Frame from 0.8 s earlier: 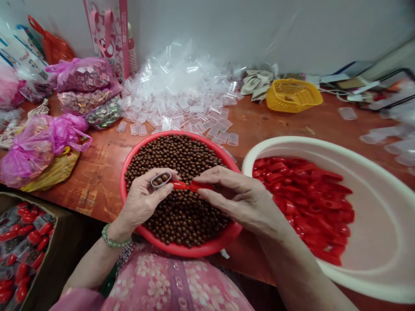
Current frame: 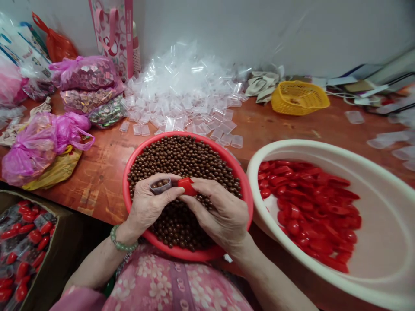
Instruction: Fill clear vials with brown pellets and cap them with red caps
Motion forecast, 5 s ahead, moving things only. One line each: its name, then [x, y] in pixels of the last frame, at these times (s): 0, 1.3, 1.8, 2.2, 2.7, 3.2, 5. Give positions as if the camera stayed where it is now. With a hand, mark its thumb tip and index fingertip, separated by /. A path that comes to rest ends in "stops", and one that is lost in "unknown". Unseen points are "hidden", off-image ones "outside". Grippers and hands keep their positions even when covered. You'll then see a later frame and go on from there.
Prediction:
clear plastic vial: [161, 186] [177, 192] [175, 193] [175, 191] [172, 187] [176, 195] [180, 198]
red plastic cap: [186, 186] [189, 176] [176, 182] [178, 182] [174, 179] [178, 187] [183, 182]
left hand: [186, 189]/[181, 181] [201, 197]/[196, 197] [198, 202]/[194, 206] [198, 202]/[194, 206] [197, 194]/[178, 207] [203, 208]/[191, 212] [177, 163]/[199, 198]
right hand: [184, 195]/[184, 188] [189, 182]/[181, 171] [180, 186]/[167, 181] [183, 185]/[168, 179] [179, 188]/[168, 176] [171, 206]/[170, 178] [180, 203]/[175, 173]

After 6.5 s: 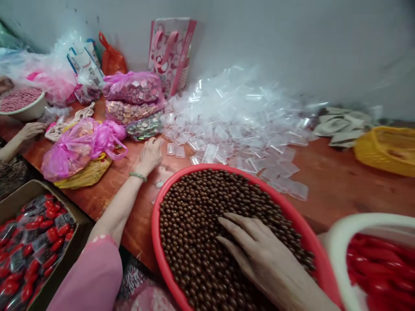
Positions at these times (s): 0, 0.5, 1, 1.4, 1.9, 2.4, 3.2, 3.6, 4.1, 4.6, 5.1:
clear plastic vial: [159, 149] [159, 155] [188, 197] [230, 244] [228, 242] [235, 241] [228, 226] [245, 243] [235, 232] [239, 230] [226, 237]
handful of brown pellets: hidden hidden [260, 244] [286, 244] [274, 241] [276, 230] hidden hidden hidden hidden hidden
left hand: [157, 149]/[161, 145] [160, 153]/[163, 151] [200, 207]/[200, 194] [237, 263]/[225, 236] [233, 260]/[226, 230] [241, 256]/[239, 247] [237, 242]/[234, 229] [264, 268]/[259, 249] [251, 252]/[250, 239] [269, 255]/[256, 236] [264, 261]/[242, 239]
right hand: [222, 235]/[216, 220] [199, 245]/[207, 232] [249, 217]/[243, 227] [310, 203]/[268, 212] [282, 211]/[262, 214] [285, 211]/[272, 216] [377, 289]/[388, 309] unknown

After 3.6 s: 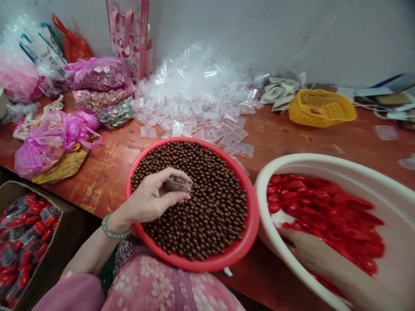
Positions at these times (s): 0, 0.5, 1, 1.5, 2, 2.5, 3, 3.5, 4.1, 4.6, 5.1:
clear plastic vial: [178, 184] [175, 180] [176, 177] [168, 183] [177, 186] [177, 187] [180, 200] [178, 202] [175, 199] stops
red plastic cap: hidden hidden hidden [203, 194] [202, 196] [192, 196] [203, 186] [190, 194] [183, 189] [191, 185] [175, 184]
left hand: [192, 198]/[191, 187] [187, 192]/[188, 184] [195, 189]/[192, 181] [191, 193]/[182, 185] [196, 203]/[187, 191] [199, 201]/[183, 192] [196, 210]/[189, 203] [201, 219]/[197, 208] [193, 213]/[190, 205] [186, 208]/[186, 201] [185, 210]/[185, 209]

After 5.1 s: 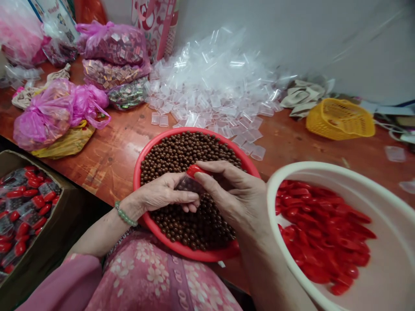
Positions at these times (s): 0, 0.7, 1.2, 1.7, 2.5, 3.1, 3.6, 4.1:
clear plastic vial: [189, 185] [180, 174] [181, 173] [177, 173] [172, 173] [182, 177] [176, 173] [175, 170]
red plastic cap: [194, 171] hidden hidden hidden hidden [202, 157] [177, 160] [178, 158]
left hand: [204, 199]/[198, 198] [178, 157]/[197, 176] [177, 155]/[199, 173] [172, 152]/[193, 171] [169, 155]/[191, 170] [180, 173]/[196, 172] [182, 176]/[190, 179] [189, 174]/[190, 177]
right hand: [197, 175]/[194, 167] [209, 187]/[207, 193] [197, 196]/[194, 199] [197, 189]/[193, 190] [200, 175]/[195, 172] [210, 148]/[200, 150] [181, 160]/[177, 155] [180, 158]/[180, 151]

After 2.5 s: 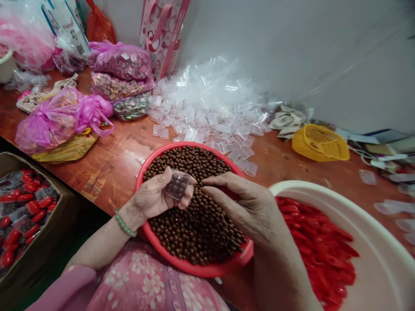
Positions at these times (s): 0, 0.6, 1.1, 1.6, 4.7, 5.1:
clear plastic vial: [177, 186] [187, 190] [181, 186] [179, 183] hidden hidden
red plastic cap: hidden [206, 173] [182, 174] [183, 172] hidden hidden
left hand: [175, 169]/[194, 184] [185, 187]/[199, 187] [187, 190]/[194, 192] [193, 188]/[193, 190] [170, 135]/[167, 126] unknown
right hand: [203, 190]/[198, 186] [214, 165]/[203, 166] [186, 174]/[182, 169] [185, 172]/[185, 165] unknown

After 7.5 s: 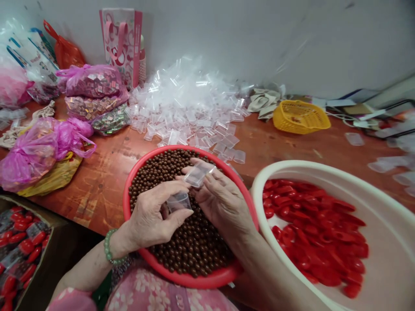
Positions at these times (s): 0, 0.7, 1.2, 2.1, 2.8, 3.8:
clear plastic vial: [178, 203] [160, 182] [176, 187] [180, 186] hidden [186, 189]
clear plastic vial: [198, 175] [205, 188] [203, 187] [199, 185] [205, 184] [211, 183]
left hand: [189, 211]/[191, 192] [167, 193]/[179, 175] [173, 196]/[178, 169] [177, 194]/[175, 186] [184, 197]/[186, 200] [184, 197]/[186, 191]
right hand: [201, 174]/[190, 157] [212, 189]/[206, 191] [193, 195]/[180, 189] [198, 196]/[191, 179] [207, 192]/[201, 176] [209, 192]/[210, 172]

